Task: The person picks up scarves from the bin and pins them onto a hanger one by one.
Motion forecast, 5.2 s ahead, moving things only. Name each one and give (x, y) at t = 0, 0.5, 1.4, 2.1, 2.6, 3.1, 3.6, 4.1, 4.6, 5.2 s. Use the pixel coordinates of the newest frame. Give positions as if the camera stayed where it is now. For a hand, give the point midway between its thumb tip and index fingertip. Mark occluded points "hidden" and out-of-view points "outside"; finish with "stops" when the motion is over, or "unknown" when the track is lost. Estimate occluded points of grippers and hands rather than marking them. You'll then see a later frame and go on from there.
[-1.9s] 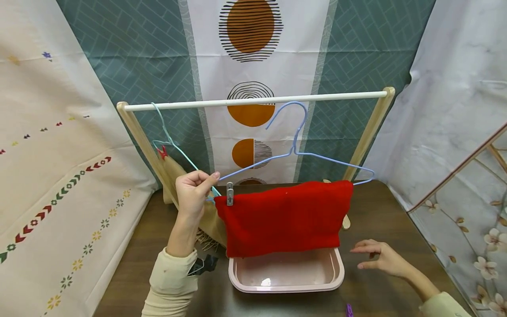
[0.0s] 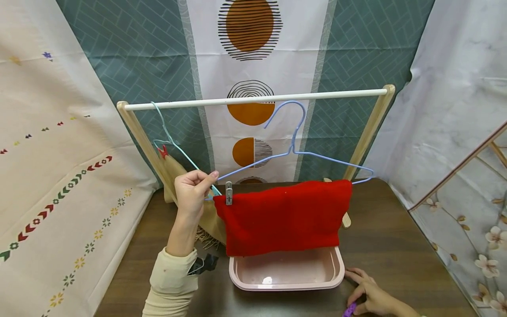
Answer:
blue wire hanger: (292, 154) (292, 154) (292, 155) (291, 155) (292, 156) (292, 157) (293, 160) (293, 163) stops
purple clothespin: (349, 310) (355, 292) (363, 252) (363, 233) (358, 227) (353, 219) (359, 207) (354, 194) (343, 191) (346, 196)
right hand: (349, 312) (355, 294) (364, 256) (362, 235) (353, 230) (350, 221) (358, 208) (358, 195) (346, 189) (355, 182)

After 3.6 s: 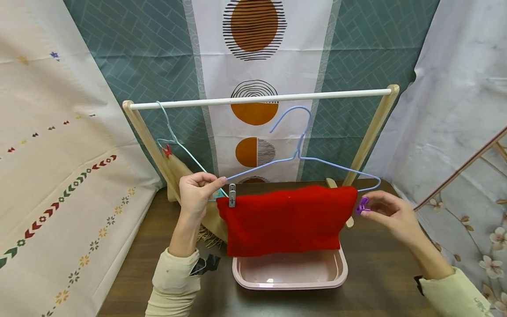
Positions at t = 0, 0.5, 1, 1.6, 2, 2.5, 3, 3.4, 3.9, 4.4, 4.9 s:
blue wire hanger: (298, 159) (297, 162) (299, 166) (299, 166) (301, 171) (306, 163) (315, 158) (316, 159) (318, 157) (334, 138) (344, 111)
red scarf: (287, 221) (285, 223) (283, 223) (285, 225) (288, 228) (296, 231) (303, 224) (305, 226) (307, 224) (318, 214) (328, 185)
purple clothespin: (363, 206) (359, 193) (348, 191) (351, 196) (355, 204) (367, 202) (376, 199) (378, 200) (381, 199) (397, 189) (399, 167)
gray clothespin: (232, 195) (232, 196) (231, 196) (232, 198) (232, 200) (236, 197) (243, 188) (245, 190) (246, 188) (259, 170) (276, 137)
left hand: (218, 181) (218, 183) (218, 186) (218, 185) (219, 187) (215, 185) (175, 179) (147, 160) (141, 143) (147, 141) (148, 142)
right hand: (362, 207) (362, 195) (350, 188) (359, 182) (358, 187) (371, 179) (382, 177) (384, 178) (388, 175) (405, 158) (410, 137)

